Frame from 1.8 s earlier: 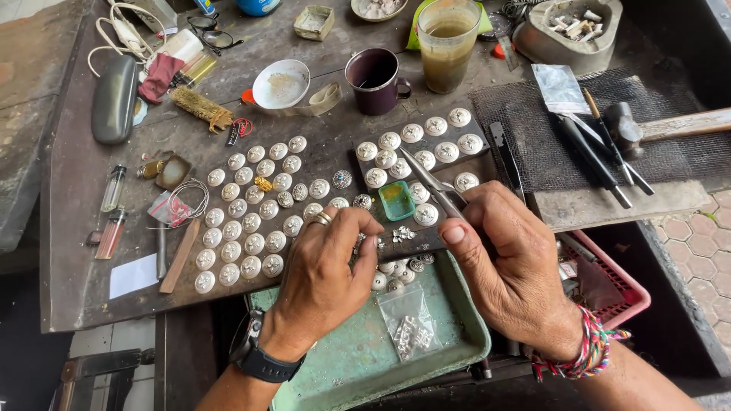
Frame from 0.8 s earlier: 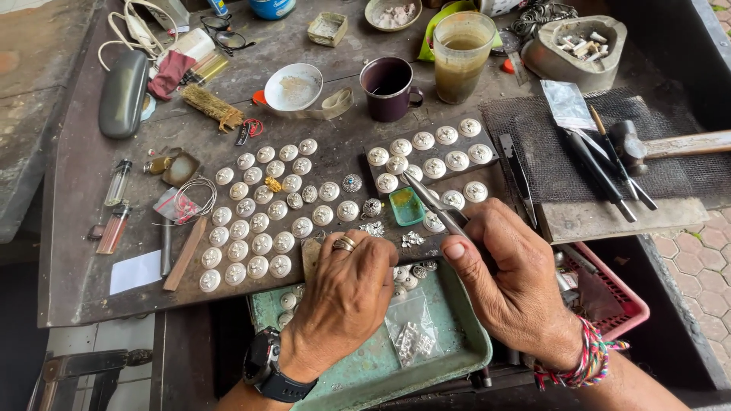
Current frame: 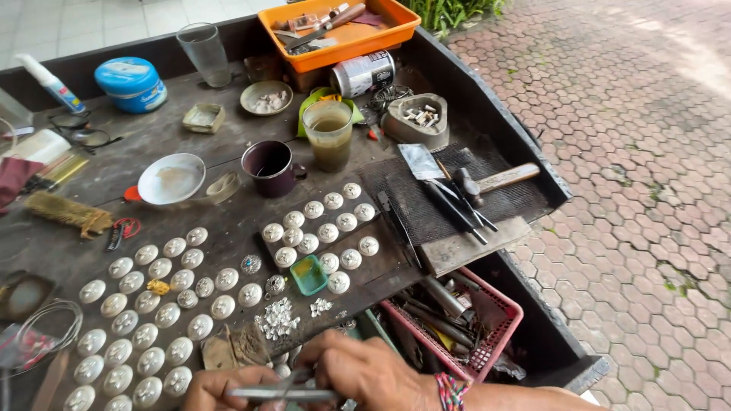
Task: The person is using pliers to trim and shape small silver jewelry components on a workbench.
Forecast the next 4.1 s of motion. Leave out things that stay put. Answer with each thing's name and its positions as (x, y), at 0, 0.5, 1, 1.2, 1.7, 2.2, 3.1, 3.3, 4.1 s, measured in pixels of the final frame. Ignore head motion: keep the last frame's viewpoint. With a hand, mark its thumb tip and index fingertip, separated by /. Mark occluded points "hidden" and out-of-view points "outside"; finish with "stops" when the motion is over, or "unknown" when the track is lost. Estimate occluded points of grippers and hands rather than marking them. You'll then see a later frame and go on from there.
steel pliers: (283, 392) outside (322, 384) outside (273, 388) (273, 392) (282, 401) (279, 403) outside
tiny silver jewelry piece: hidden hidden (271, 408) outside (189, 404) (192, 408) outside outside hidden
left hand: (278, 402)/(241, 397) (275, 403)/outside outside outside outside outside outside outside outside
right hand: outside/(329, 387) outside (278, 406)/(286, 402) outside (288, 410)/(295, 388) outside/(310, 400) outside/(326, 404) outside/(326, 404) outside

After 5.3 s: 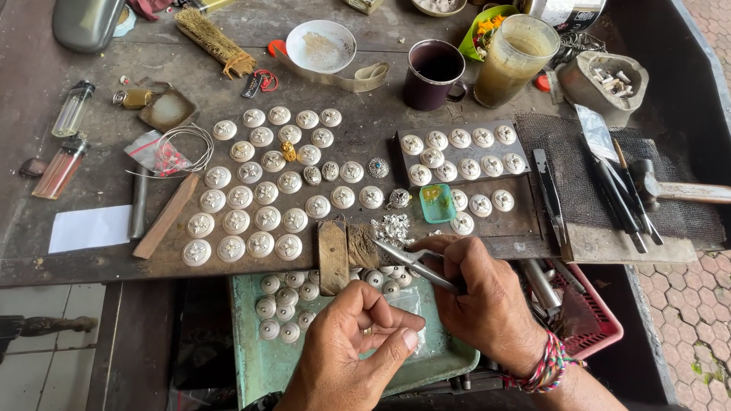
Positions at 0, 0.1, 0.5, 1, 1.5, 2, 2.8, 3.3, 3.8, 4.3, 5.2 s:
steel pliers: (415, 263) (425, 257) (414, 257) (414, 255) (395, 274) (419, 270) (429, 289) (397, 295) (398, 300) (399, 301) (405, 302)
tiny silver jewelry piece: hidden hidden hidden hidden hidden hidden (372, 292) (346, 282) (348, 285) (350, 288) hidden
left hand: (409, 334)/(386, 328) (408, 334)/(386, 328) (410, 335)/(388, 329) (412, 335)/(386, 329) (413, 335)/(385, 332) (404, 320)/(379, 317) (360, 295)/(329, 295) (338, 282)/(303, 281) (338, 285)/(306, 281) (338, 287)/(301, 283) (331, 283)/(294, 276)
right hand: (445, 274)/(459, 276) (445, 265)/(459, 265) (445, 275)/(454, 259) (436, 269)/(449, 254) (423, 279)/(435, 267) (431, 273)/(454, 267) (425, 322)/(428, 304) (423, 327)/(424, 313) (424, 328)/(430, 317) (425, 328)/(431, 317) (429, 324)/(441, 322)

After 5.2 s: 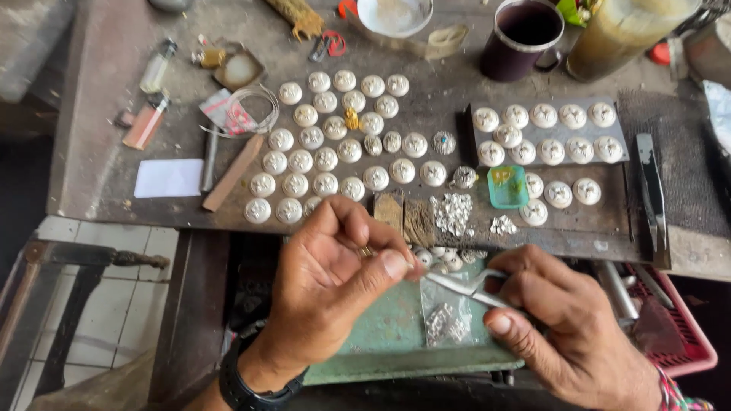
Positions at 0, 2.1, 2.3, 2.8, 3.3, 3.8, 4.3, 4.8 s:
steel pliers: (471, 291) (479, 256) (542, 254) (682, 152) (477, 209) (489, 211) (465, 218) (525, 234)
left hand: (398, 261)/(360, 249) (472, 403)/outside (427, 322)/(423, 331) (447, 282)/(432, 295) (468, 261)/(430, 279) (471, 265)/(431, 279) (474, 262)/(432, 279) (449, 263)/(420, 264)
right hand: (498, 319)/(509, 318) (499, 262)/(509, 265) (520, 250)/(548, 270) (656, 217)/(669, 232) (485, 222)/(507, 221) (490, 231)/(507, 216) (485, 238)/(494, 226) (486, 241)/(514, 228)

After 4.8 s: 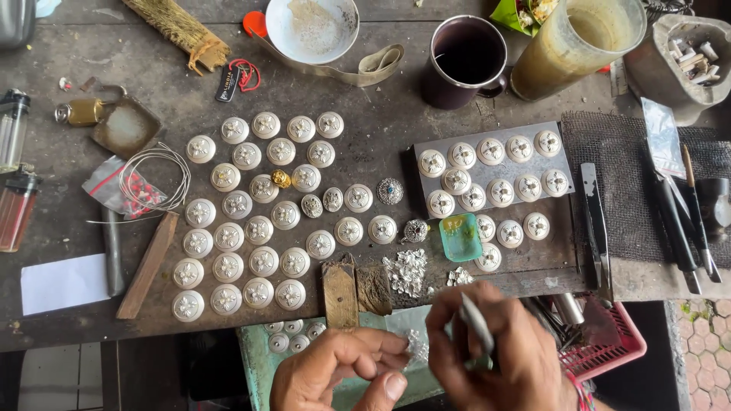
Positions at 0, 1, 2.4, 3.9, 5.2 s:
steel pliers: (475, 325) (416, 357) (411, 364) outside (424, 342)
tiny silver jewelry piece: hidden (344, 351) (342, 367) hidden hidden
left hand: (401, 374)/(371, 381) (327, 356)/(301, 357) (330, 363)/(294, 362) (401, 378)/(368, 385) (405, 380)/(382, 385)
right hand: (438, 328)/(464, 324) (419, 382)/(435, 375) (423, 387)/(435, 368) (426, 402)/outside (460, 330)/(456, 344)

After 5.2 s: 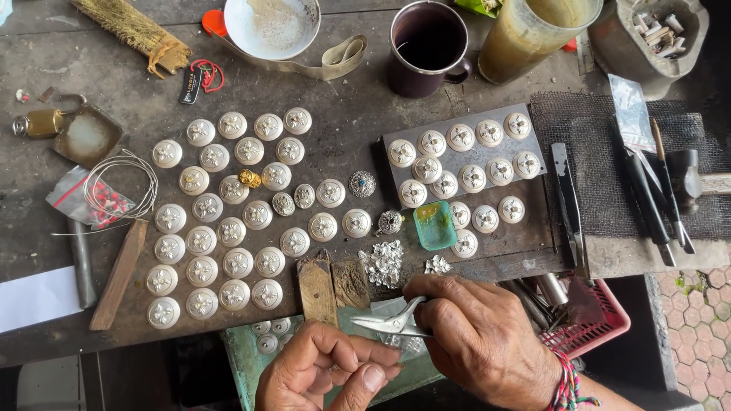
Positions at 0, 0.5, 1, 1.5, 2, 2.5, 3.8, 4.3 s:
steel pliers: (397, 324) (405, 304) (396, 320) (421, 395) (410, 388) (384, 341) (387, 351) (393, 360)
tiny silver jewelry piece: hidden hidden hidden hidden hidden (297, 356) (307, 362) (315, 376)
left hand: (381, 363)/(358, 370) (383, 365)/(361, 372) (383, 371)/(363, 375) (381, 370)/(354, 366) (366, 372)/(331, 374) (276, 355)/(257, 364) (293, 360)/(262, 363) (302, 369)/(267, 362)
right hand: (432, 310)/(429, 324) (424, 308)/(434, 310) (428, 311)/(424, 320) (409, 375)/(455, 395) (359, 362)/(429, 409) (401, 372)/(410, 345) (404, 374)/(413, 348) (408, 380)/(422, 355)

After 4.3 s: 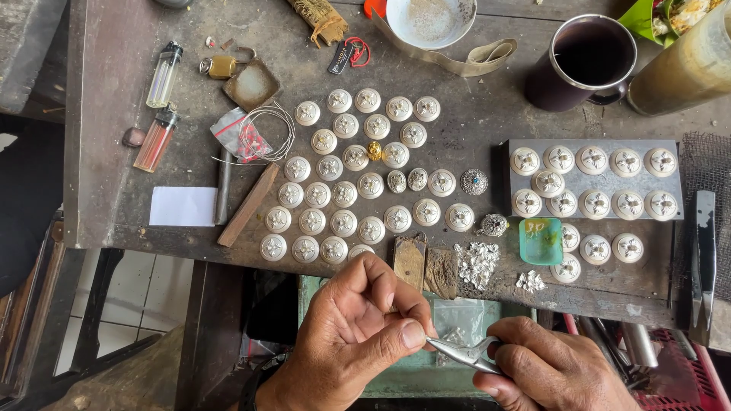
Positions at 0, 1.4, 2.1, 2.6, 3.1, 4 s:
steel pliers: (469, 356) (567, 299) (484, 288) (510, 361) (519, 407) (458, 338)
tiny silver jewelry piece: hidden hidden hidden hidden (461, 356) (413, 315)
left hand: (419, 328)/(382, 313) (460, 352)/(434, 347) (464, 365)/(439, 362) (454, 352)/(426, 349) (451, 351)/(418, 348) (400, 311)/(370, 308)
right hand: (484, 379)/(500, 362) (560, 294)/(591, 327) (493, 305)/(514, 312) (486, 334)/(528, 369) (469, 366)/(474, 356) (474, 369)/(482, 355)

